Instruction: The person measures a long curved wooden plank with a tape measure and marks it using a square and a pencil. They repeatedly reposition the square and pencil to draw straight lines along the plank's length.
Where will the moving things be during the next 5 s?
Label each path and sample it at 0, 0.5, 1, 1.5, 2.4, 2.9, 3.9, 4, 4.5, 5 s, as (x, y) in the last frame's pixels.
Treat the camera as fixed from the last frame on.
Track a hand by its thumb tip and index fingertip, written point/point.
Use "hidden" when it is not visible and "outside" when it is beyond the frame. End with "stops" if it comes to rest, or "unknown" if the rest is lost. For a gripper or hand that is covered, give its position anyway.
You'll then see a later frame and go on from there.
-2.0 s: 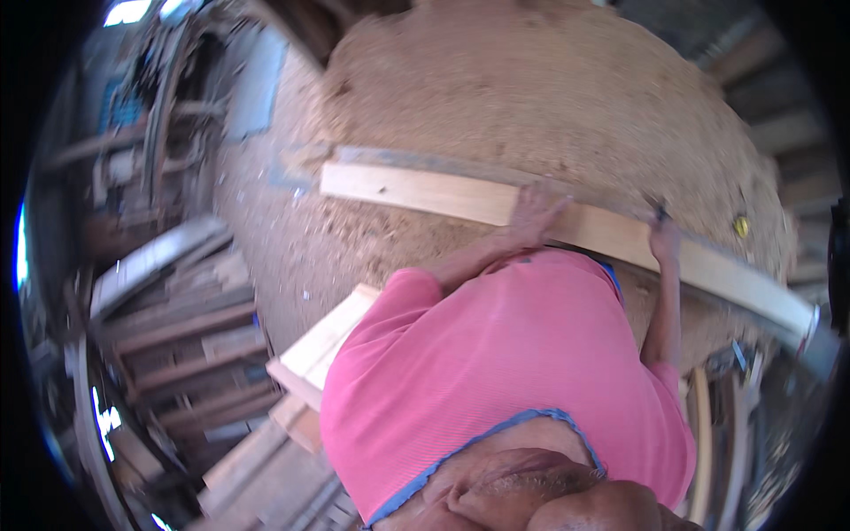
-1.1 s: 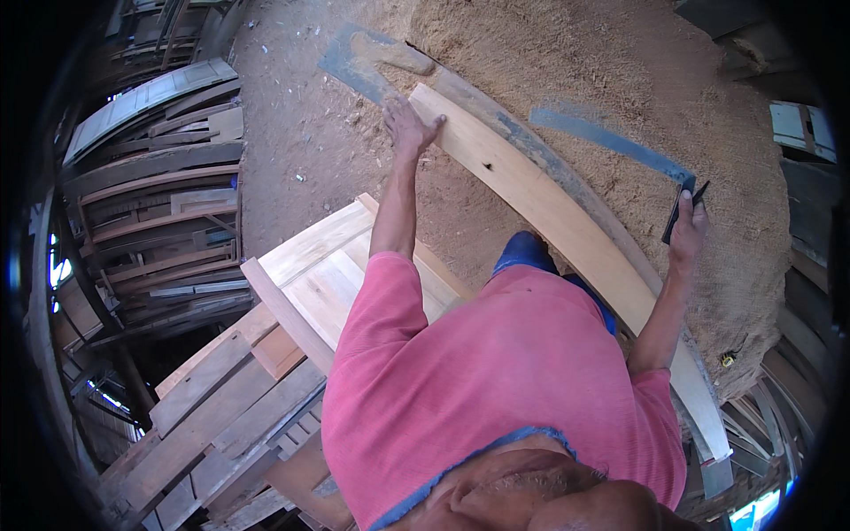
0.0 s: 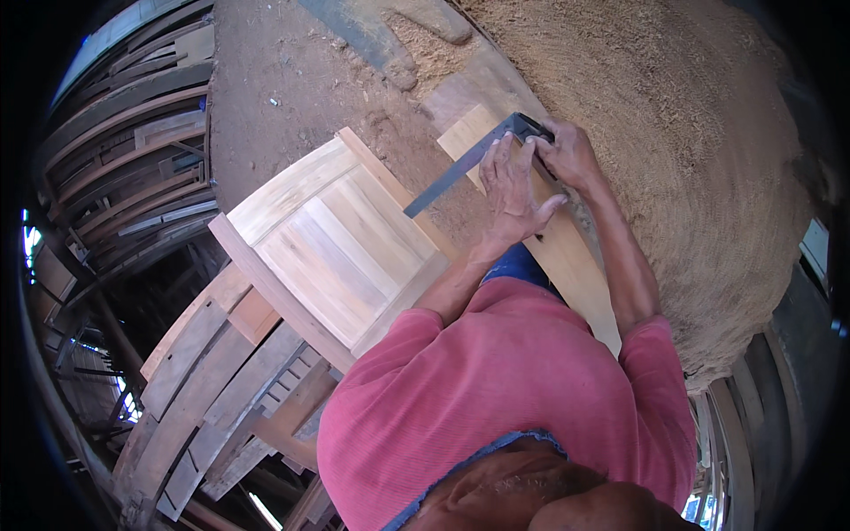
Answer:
black marking pen: (537, 127) (535, 120) (539, 122) (579, 78) (498, 82) (536, 125) (537, 129) (536, 128) (535, 128) (492, 119)
left hand: (558, 199)/(529, 142) (553, 179)/(519, 124) (555, 181)/(519, 125) (561, 176)/(552, 139) (562, 175)/(553, 139) (563, 183)/(550, 145) (561, 187)/(545, 144) (560, 186)/(545, 144) (561, 185)/(549, 147) (566, 187)/(556, 150)
right hand: (534, 142)/(539, 133) (527, 134)/(530, 124) (531, 134)/(531, 126) (555, 89)/(558, 85) (490, 85)/(497, 80) (532, 131)/(534, 126) (532, 136)/(540, 139) (531, 136)/(539, 138) (533, 136)/(538, 133) (481, 122)/(484, 123)

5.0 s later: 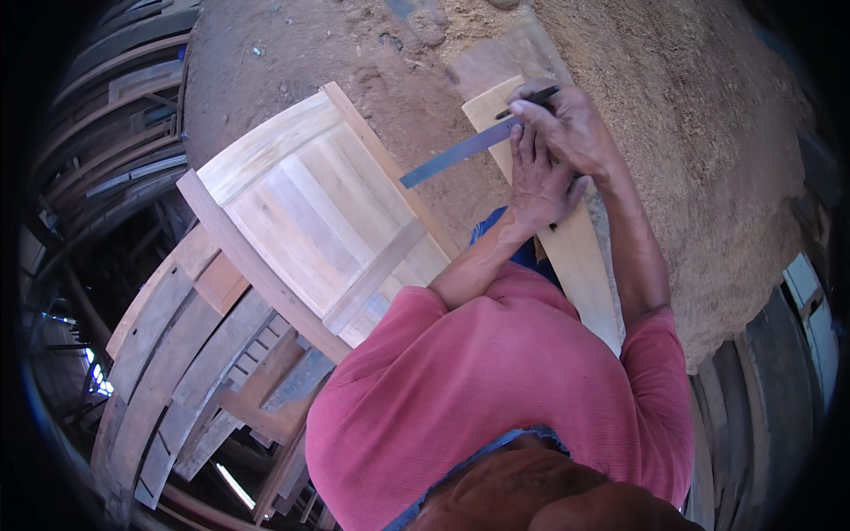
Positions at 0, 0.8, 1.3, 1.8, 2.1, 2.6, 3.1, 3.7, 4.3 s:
metal try square with black handle: (497, 134) (498, 135) (498, 135) (497, 123) (495, 117) (494, 118) (486, 124) (495, 114) (531, 198)
black marking pen: (530, 101) (555, 90) (556, 84) (562, 94) (559, 88) (583, 73) (515, 88) (557, 79) (593, 178)
left hand: (582, 182)/(578, 143) (586, 185)/(580, 137) (586, 183)/(583, 144) (579, 174)/(574, 131) (578, 168)/(569, 125) (580, 169)/(575, 128) (581, 171)/(571, 123) (578, 166)/(572, 125) (582, 239)/(583, 207)
right hand: (520, 102)/(518, 103) (538, 95)/(545, 86) (542, 89)/(547, 80) (552, 105)/(558, 108) (549, 97)/(554, 99) (563, 75)/(569, 70) (503, 91)/(506, 81) (560, 90)/(563, 82) (584, 187)/(583, 174)

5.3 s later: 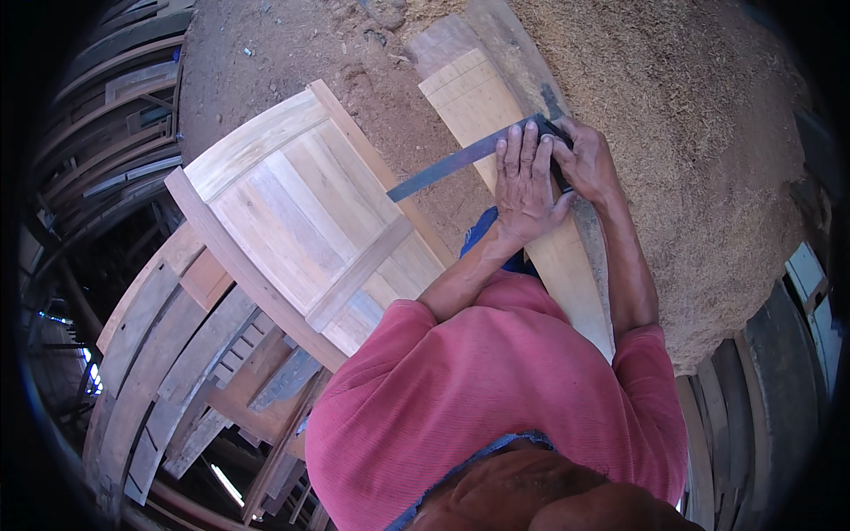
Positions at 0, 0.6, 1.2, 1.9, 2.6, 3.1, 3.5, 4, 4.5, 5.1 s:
metal try square with black handle: (489, 145) (489, 145) (472, 154) (492, 149) (492, 151) (492, 150) (492, 151) (493, 150) (550, 127) (665, 314)
black marking pen: (559, 133) (561, 133) (484, 127) (561, 130) (563, 131) (563, 129) (570, 108) (558, 112) (622, 130) (676, 316)
left hand: (566, 194)/(546, 138) (569, 194)/(551, 138) (574, 201)/(567, 148) (574, 196)/(569, 156) (572, 198)/(566, 155) (571, 199)/(568, 160) (575, 199)/(572, 163) (575, 199)/(569, 158) (572, 197)/(551, 155) (571, 184)/(566, 147)
right hand: (552, 142)/(551, 132) (556, 138)/(557, 131) (476, 134)/(478, 126) (552, 135)/(557, 129) (557, 139)/(553, 132) (553, 139)/(558, 136) (558, 109)/(555, 105) (556, 115)/(559, 105) (609, 136)/(596, 147) (688, 309)/(689, 302)

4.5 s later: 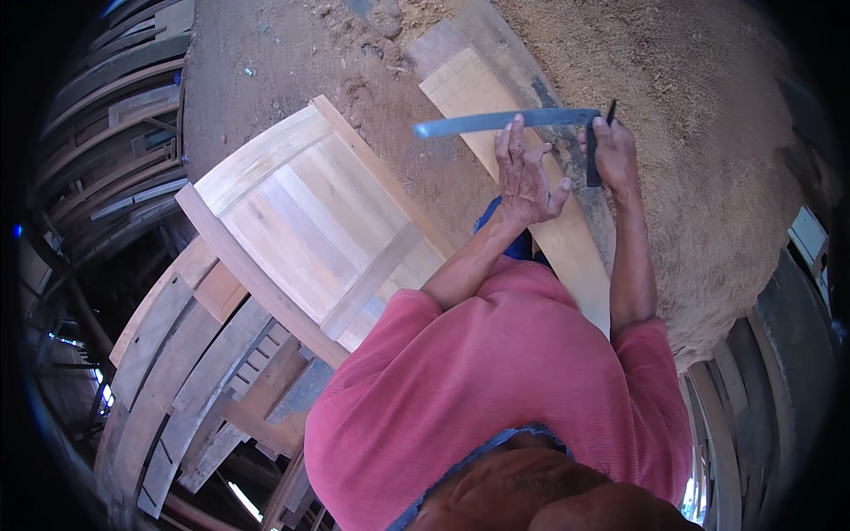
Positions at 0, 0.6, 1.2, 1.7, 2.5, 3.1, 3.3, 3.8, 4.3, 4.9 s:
metal try square with black handle: (545, 118) (673, 286) (580, 392) (551, 399) (609, 375) (621, 373) (622, 376) (628, 381) stops
black marking pen: (611, 114) (684, 287) (584, 388) (555, 398) (607, 382) (614, 391) stops
left hand: (571, 179)/(547, 142) (569, 170)/(561, 135) (560, 274)/(593, 269) (588, 308)/(617, 313) (604, 375)/(608, 365) (625, 363)/(637, 360) (618, 368)/(631, 371) (610, 382)/(624, 386) stops
right hand: (600, 120)/(590, 132) (695, 278)/(695, 272) (587, 380)/(585, 380) (560, 396)/(556, 392) (609, 383)/(606, 377) (615, 389)/(614, 385) (614, 387)/(615, 384) (619, 387)/(624, 389) stops

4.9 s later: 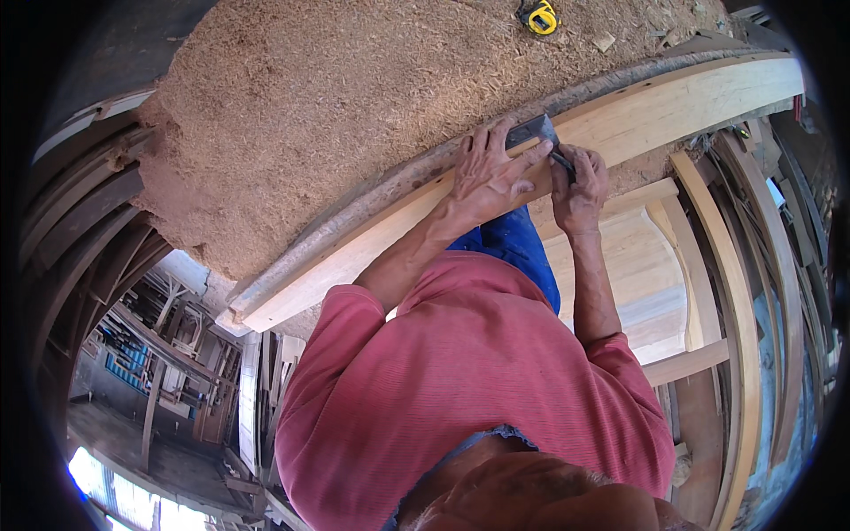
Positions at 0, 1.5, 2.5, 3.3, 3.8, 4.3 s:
metal try square with black handle: (547, 130) (513, 162) (510, 145) (518, 161) (519, 160) (507, 178)
black marking pen: (562, 161) (545, 167) (522, 168) (548, 185) (555, 173) (546, 218)
left hand: (526, 187)/(551, 149) (489, 201)/(509, 162) (496, 202)/(513, 165) (495, 199)/(515, 160) (495, 193)/(515, 157) (486, 214)/(491, 183)
right hand: (555, 161)/(561, 148) (538, 170)/(541, 159) (519, 173)/(522, 157) (541, 180)/(541, 169) (551, 170)/(545, 159) (530, 218)/(529, 214)

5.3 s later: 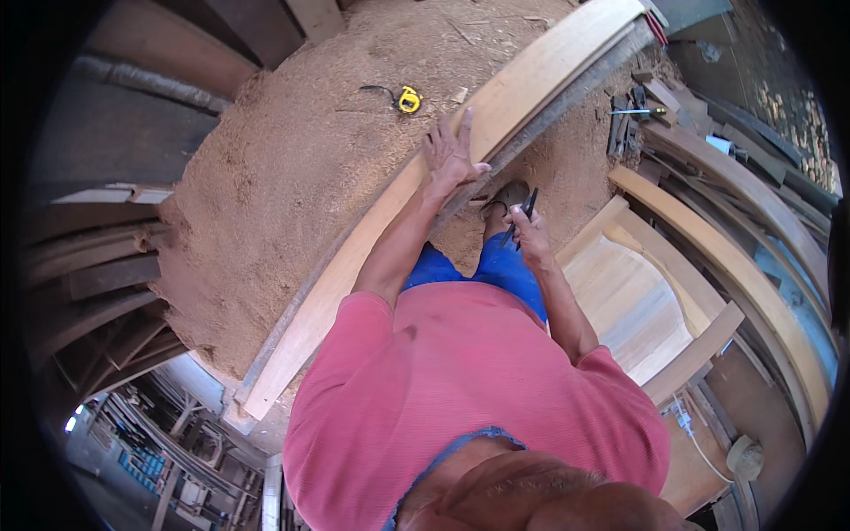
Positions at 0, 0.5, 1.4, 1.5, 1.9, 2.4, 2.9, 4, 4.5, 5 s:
metal try square with black handle: (517, 223) (607, 193) (619, 95) (612, 87) (592, 45) (602, 26) (598, 29) (598, 29) (604, 33) (605, 33)
black marking pen: (531, 204) (625, 178) (635, 85) (624, 78) (608, 51) (621, 41) (618, 39) (618, 39) (639, 31) (635, 32)
long pale wooden plank: (413, 190) (411, 183) (483, 144) (483, 146) (488, 135) stops
left hand: (482, 168)/(466, 107) (451, 192)/(441, 134) (542, 131)/(545, 81) (549, 129)/(543, 81) (580, 53)/(577, 44) (595, 45)/(601, 22) (603, 56)/(605, 36) stops
right hand: (513, 209)/(510, 214) (611, 174)/(604, 179) (619, 80)/(617, 90) (610, 74)/(607, 85) (603, 51)/(596, 57) (618, 44)/(616, 33) (615, 42)/(614, 33) (615, 42)/(614, 33) (630, 30)/(628, 28) (632, 29)/(626, 27)

